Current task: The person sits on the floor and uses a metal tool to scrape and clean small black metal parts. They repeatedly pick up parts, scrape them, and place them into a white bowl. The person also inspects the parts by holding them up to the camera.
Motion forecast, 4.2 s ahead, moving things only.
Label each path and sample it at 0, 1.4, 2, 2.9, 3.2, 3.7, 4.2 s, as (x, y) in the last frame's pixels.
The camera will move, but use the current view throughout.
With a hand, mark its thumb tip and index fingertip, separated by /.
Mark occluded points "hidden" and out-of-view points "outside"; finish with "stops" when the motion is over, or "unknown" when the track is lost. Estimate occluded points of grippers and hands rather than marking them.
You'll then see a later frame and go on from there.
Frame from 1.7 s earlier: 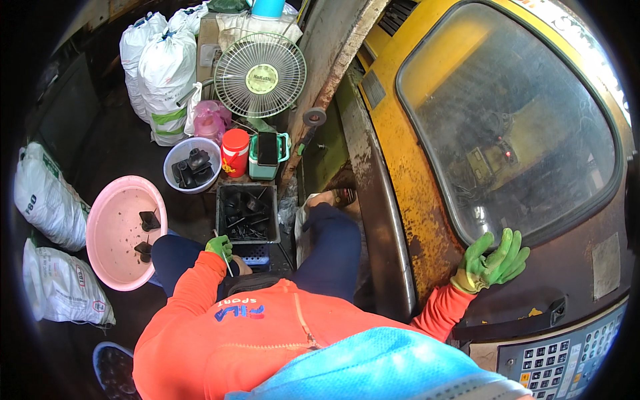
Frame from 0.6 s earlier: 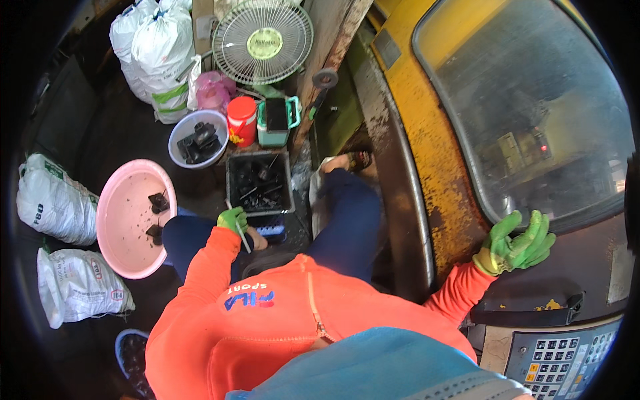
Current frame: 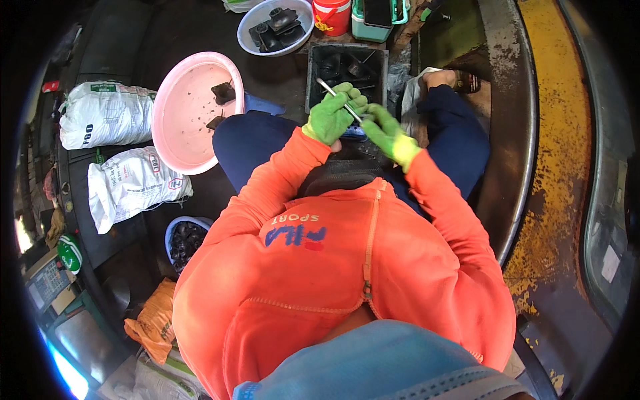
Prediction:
L-shaped metal rod tool: (342, 103) (336, 108) (334, 95) (341, 108) (343, 107) (339, 96) (335, 114)
left hand: (341, 96)/(350, 86) (317, 111)/(308, 87) (329, 105)/(318, 84) (327, 104)/(319, 87) stops
right hand: (363, 123)/(360, 112) (349, 120)/(354, 122) (349, 114)/(350, 114) (345, 121)/(351, 122) (347, 120)/(354, 122) (349, 118)/(349, 118) (347, 124)/(354, 127)

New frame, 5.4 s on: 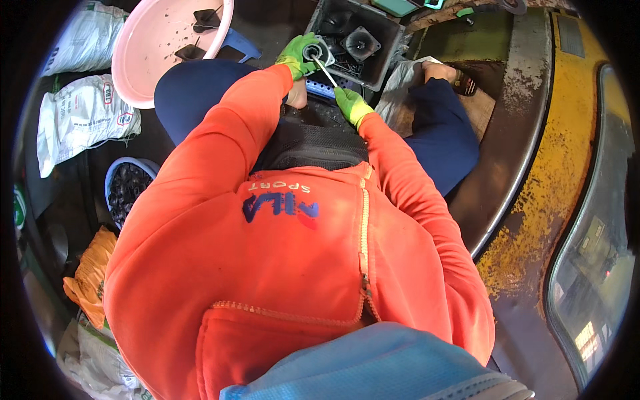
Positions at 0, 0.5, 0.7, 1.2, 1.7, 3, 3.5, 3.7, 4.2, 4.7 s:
L-shaped metal rod tool: (326, 73) (367, 45) (422, 70) (419, 65) (406, 64) (323, 53) (323, 63) (336, 54) (333, 51) (323, 62)
black square-based cone part: (315, 53) (312, 37) outside hidden hidden hidden hidden hidden hidden hidden
black square-based cone part: (361, 43) (361, 43) (361, 43) (366, 39) (358, 42) (315, 44) stops
left hand: (319, 64)/(317, 41) (323, 48)/(317, 28) outside (365, 52)/(354, 49) (361, 42)/(356, 41) (322, 55)/(315, 32) stops
right hand: (338, 85)/(337, 93) (370, 72)/(362, 80) (417, 91)/(404, 96) (415, 84)/(398, 85) (401, 83)/(387, 86) (337, 76)/(335, 79) (335, 79)/(338, 84) (339, 75)/(338, 77) (342, 73)/(336, 77) (333, 79)/(335, 86)

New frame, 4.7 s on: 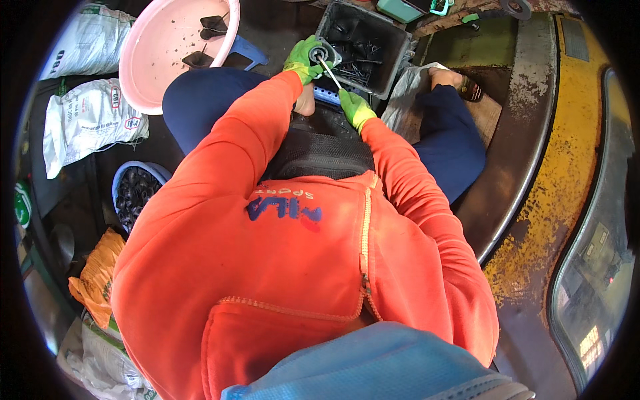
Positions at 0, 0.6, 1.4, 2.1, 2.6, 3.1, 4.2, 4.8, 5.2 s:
L-shaped metal rod tool: (330, 73) (334, 73) (343, 62) (346, 62) (337, 68) (434, 73) (336, 70) (333, 73) (336, 69)
black square-based cone part: (322, 55) (324, 55) (322, 56) (323, 56) (323, 56) outside hidden hidden hidden
black square-based cone part: (342, 29) (342, 29) (342, 29) (342, 29) (342, 29) (342, 29) (316, 55) (322, 55) (324, 55)
left hand: (329, 66)/(323, 45) (327, 64)/(320, 43) (329, 69)/(322, 46) (327, 69)/(321, 45) (327, 69)/(322, 44) outside (297, 58)/(292, 54) (331, 67)/(321, 45) (328, 65)/(321, 42)
right hand: (341, 90)/(343, 96) (348, 88)/(349, 91) (351, 84)/(345, 88) (347, 87)/(340, 91) (348, 86)/(347, 92) (426, 96)/(418, 112) (348, 86)/(349, 90) (343, 89)/(350, 95) (347, 84)/(350, 89)

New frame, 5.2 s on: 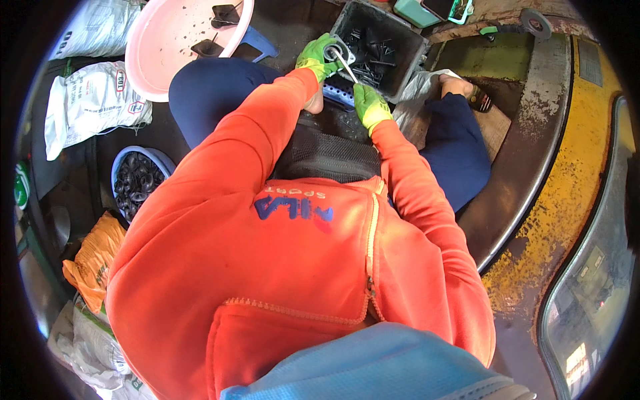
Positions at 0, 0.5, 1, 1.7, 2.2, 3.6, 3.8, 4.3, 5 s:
L-shaped metal rod tool: (348, 68) (368, 53) (346, 70) (357, 62) (344, 72) (436, 84) (438, 77) (457, 85) (469, 96)
black square-based cone part: (336, 53) (336, 53) (336, 52) (336, 53) (336, 54) outside outside hidden hidden
left hand: (340, 63)/(335, 39) (341, 64)/(335, 40) (341, 65)/(336, 39) (342, 63)/(336, 44) (342, 66)/(338, 43) outside outside outside outside
right hand: (358, 85)/(360, 89) (364, 82)/(361, 84) (357, 89)/(360, 95) (362, 87)/(361, 90) (354, 91)/(356, 94) (432, 110)/(420, 114) (429, 102)/(421, 114) (446, 108)/(438, 124) (452, 115)/(450, 123)

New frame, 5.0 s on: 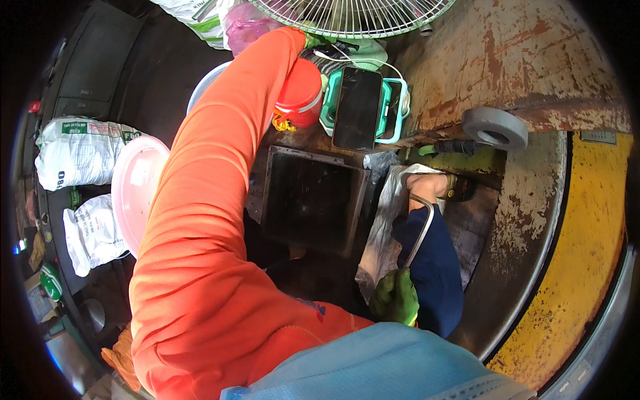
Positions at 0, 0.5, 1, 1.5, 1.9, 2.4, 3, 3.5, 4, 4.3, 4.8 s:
L-shaped metal rod tool: (421, 238) (411, 234) (416, 243) (398, 237) (352, 231) (327, 224) (316, 241) (297, 224) (315, 224) (311, 223) (298, 236)
black square-based cone part: (300, 208) (300, 208) (300, 208) (300, 202) (304, 192) (289, 207) (285, 206) (287, 204) stops
left hand: (308, 51)/(309, 48) (296, 46)/(296, 44) (268, 218)/(273, 214) (300, 203)/(296, 190) (310, 202)/(304, 174) (295, 215)/(292, 198) (296, 214)/(280, 188) (296, 213)/(284, 192) (297, 210)/(283, 191) (298, 212)/(283, 189) (300, 218)/(285, 191)
right hand: (398, 273)/(391, 289) (401, 268)/(389, 290) (405, 259)/(390, 275) (387, 251)/(373, 263) (352, 250)/(343, 267) (332, 251)/(329, 258) (307, 272)/(307, 267) (310, 250)/(318, 245) (312, 252)/(316, 250) (309, 255)/(315, 248) (310, 257)/(318, 256)

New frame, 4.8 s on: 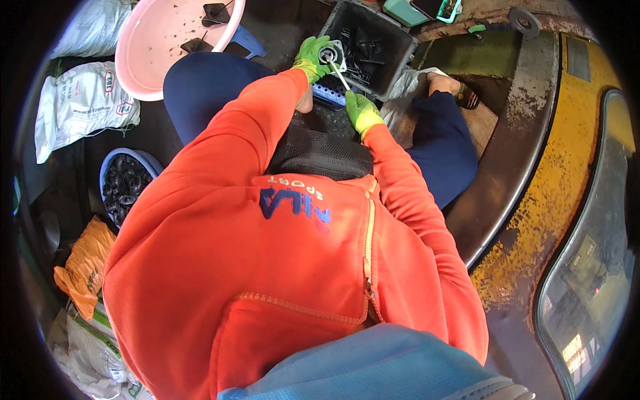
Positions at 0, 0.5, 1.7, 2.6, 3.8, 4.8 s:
L-shaped metal rod tool: (339, 74) (368, 67) (353, 69) (347, 62) (414, 75) (383, 64)
black square-based cone part: (331, 55) (328, 55) (328, 59) (328, 56) outside hidden
left hand: (334, 69)/(329, 41) (334, 68)/(329, 43) (332, 71)/(328, 47) (332, 69)/(327, 44) outside (327, 37)/(322, 44)
right hand: (349, 93)/(349, 102) (358, 90)/(355, 93) (353, 93)/(350, 97) (351, 90)/(350, 97) (406, 100)/(400, 113) (380, 88)/(371, 90)

